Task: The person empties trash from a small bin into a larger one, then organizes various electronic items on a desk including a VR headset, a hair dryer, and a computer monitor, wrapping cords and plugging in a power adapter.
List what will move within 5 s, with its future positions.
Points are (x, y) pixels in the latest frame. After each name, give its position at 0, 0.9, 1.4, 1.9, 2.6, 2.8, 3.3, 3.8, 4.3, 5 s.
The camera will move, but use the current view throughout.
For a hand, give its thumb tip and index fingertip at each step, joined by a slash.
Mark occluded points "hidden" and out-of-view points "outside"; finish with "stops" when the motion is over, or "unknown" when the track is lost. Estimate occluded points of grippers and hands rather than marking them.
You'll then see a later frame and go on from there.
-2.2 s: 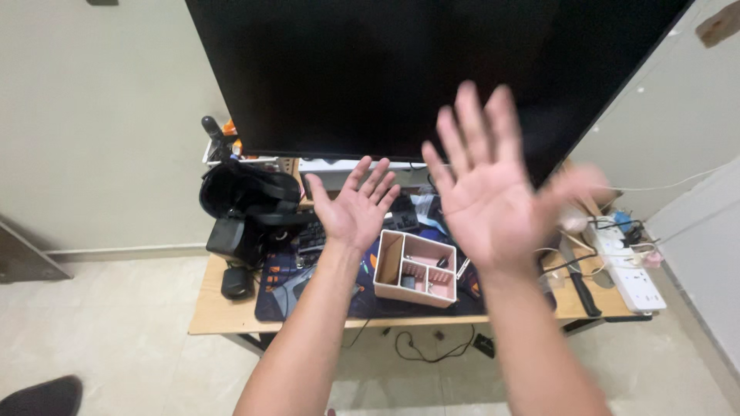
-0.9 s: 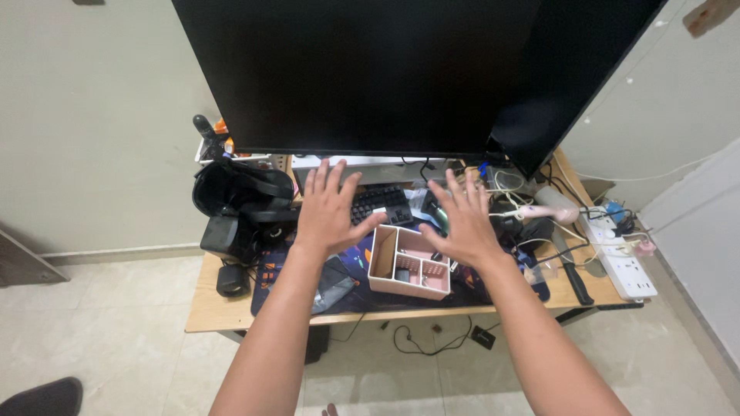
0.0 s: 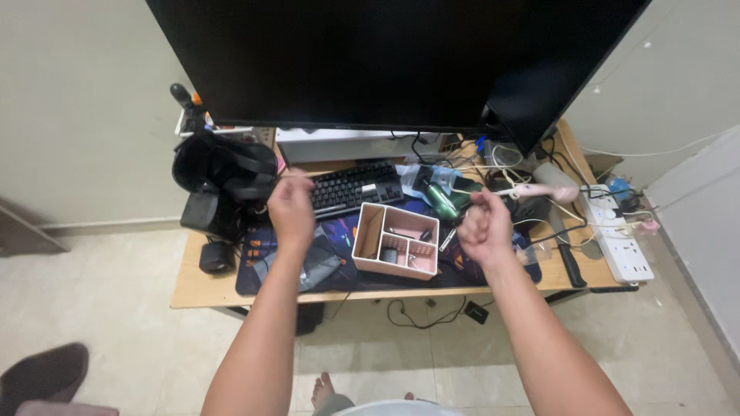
grey plastic pouch with black insert: (314, 265) (305, 258) (309, 259) (308, 273) (317, 221) (310, 233) (318, 238) (296, 223) hidden hidden
left hand: (304, 166)/(313, 181) (307, 278)/(284, 256) (306, 276)/(276, 254) (309, 281)/(277, 278) (313, 239)/(305, 231) (308, 249)/(297, 243) (296, 224)/(298, 229) outside/(64, 261) outside outside
right hand: (492, 187)/(470, 193) (324, 256)/(335, 261) (338, 272)/(343, 280) (334, 268)/(328, 272) (329, 217)/(328, 210) (334, 230)/(334, 230) (352, 222)/(349, 220) (205, 180)/(165, 197) outside outside

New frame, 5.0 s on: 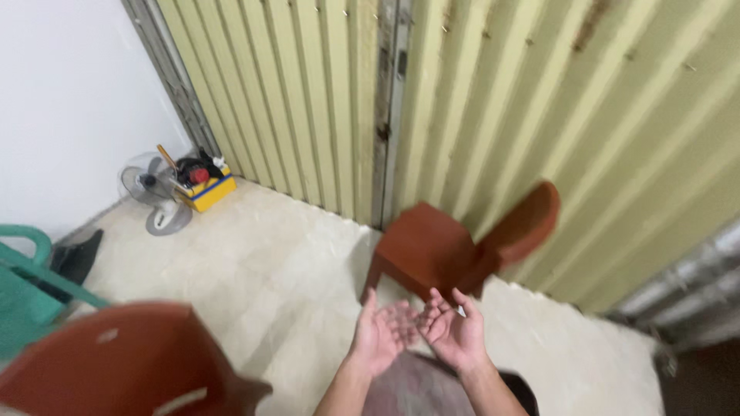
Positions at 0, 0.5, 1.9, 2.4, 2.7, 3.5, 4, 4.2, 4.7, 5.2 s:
yellow-green folding metal door panel: (283, 104) (283, 104) (323, 14) (264, 14) (263, 17) hidden hidden hidden hidden hidden
left hand: (372, 293)/(406, 308) (379, 134)/(380, 135) (367, 93)/(375, 86) (315, 70)/(315, 64) (336, 72)/(334, 67) (326, 36)/(329, 47) (387, 43)/(401, 52) (413, 32)/(428, 40) (450, 19)/(462, 27) (473, 19)/(482, 29)
right hand: (457, 291)/(435, 292) (401, 129)/(385, 131) (378, 84)/(380, 87) (330, 59)/(327, 65) (377, 75)/(370, 85) (392, 45)/(378, 43) (437, 45)/(424, 42) (459, 47)/(447, 43) (480, 34)/(473, 31) (501, 23)/(495, 22)

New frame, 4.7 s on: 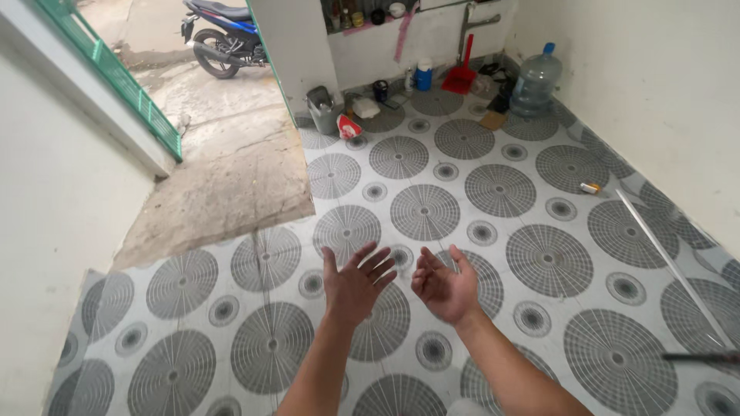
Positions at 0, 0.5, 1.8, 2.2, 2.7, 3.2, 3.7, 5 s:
pale green perforated waste bin: (324, 116) (324, 116) (324, 116) (327, 114) (324, 115) (324, 107) (316, 112) (393, 53)
crumpled grey bag of rubbish: (320, 97) (320, 97) (320, 97) (328, 101) (337, 96) (342, 94) (342, 94) hidden
left hand: (324, 249)/(375, 244) (328, 121)/(359, 129) (303, 126)/(302, 121) (319, 112)/(314, 103) (332, 99)/(323, 105) (333, 94)/(317, 101) (310, 101)/(303, 110) (378, 47)/(389, 44)
right hand: (452, 247)/(425, 251) (403, 106)/(389, 111) (340, 123)/(345, 119) (337, 130)/(340, 134) (344, 119)/(340, 135) (343, 111)/(330, 118) (345, 116)/(335, 132) (401, 68)/(411, 74)

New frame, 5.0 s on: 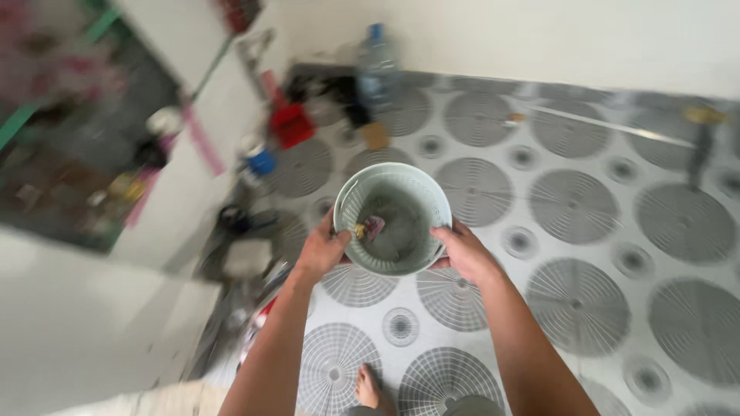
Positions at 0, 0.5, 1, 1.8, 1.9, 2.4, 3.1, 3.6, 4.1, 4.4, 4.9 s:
pale green perforated waste bin: (392, 220) outside outside outside outside hidden hidden hidden hidden hidden hidden
left hand: (349, 232)/(341, 206) outside outside outside outside outside unknown
right hand: (435, 227)/(432, 215) outside outside outside unknown

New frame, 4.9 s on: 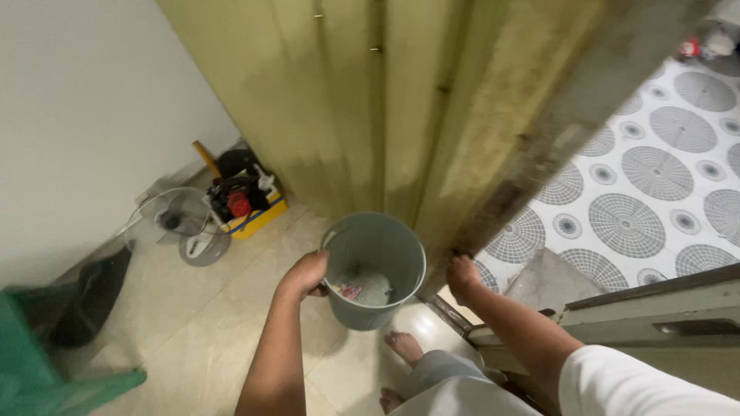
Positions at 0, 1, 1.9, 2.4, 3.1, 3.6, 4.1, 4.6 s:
pale green perforated waste bin: (370, 269) outside hidden hidden hidden hidden hidden hidden
yellow-green folding metal door panel: (405, 127) (257, 240) hidden hidden hidden hidden hidden hidden
left hand: (327, 250)/(337, 265) outside unknown
right hand: (461, 295)/(456, 279) outside unknown

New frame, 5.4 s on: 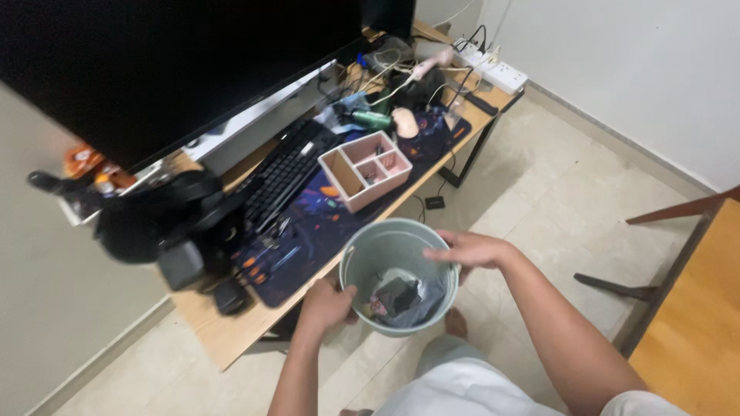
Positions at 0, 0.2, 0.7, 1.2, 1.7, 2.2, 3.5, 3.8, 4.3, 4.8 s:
pale green perforated waste bin: (399, 278) (433, 264) (476, 224) (472, 209) (472, 181) (464, 159) (479, 138) (470, 141) (469, 160) (450, 149)
small clear bag with tan contents: (453, 117) (453, 117) (447, 126) (455, 124) (474, 166) (445, 174) hidden hidden hidden hidden
clear plastic wrapper: hidden hidden hidden hidden hidden hidden outside (528, 48) (495, 71) (495, 71)
small clear plastic wrapper: hidden hidden hidden hidden hidden hidden hidden hidden (338, 99) (359, 79)
left hand: (351, 287)/(350, 292) (392, 265)/(386, 273) (443, 229)/(432, 234) (436, 216)/(425, 226) (442, 192)/(438, 206) (427, 165)/(424, 181) (451, 152)/(453, 168) (446, 158)/(450, 172) (454, 187)/(459, 199) (429, 174)/(436, 185)
right hand: (426, 253)/(425, 241) (459, 212)/(455, 223) (455, 125)/(463, 119) (462, 121)/(465, 123) (477, 159)/(475, 157) (455, 122)/(453, 123) (459, 12)/(459, 9) (497, 121)/(471, 117) (349, 103)/(331, 82) (388, 77)/(376, 75)

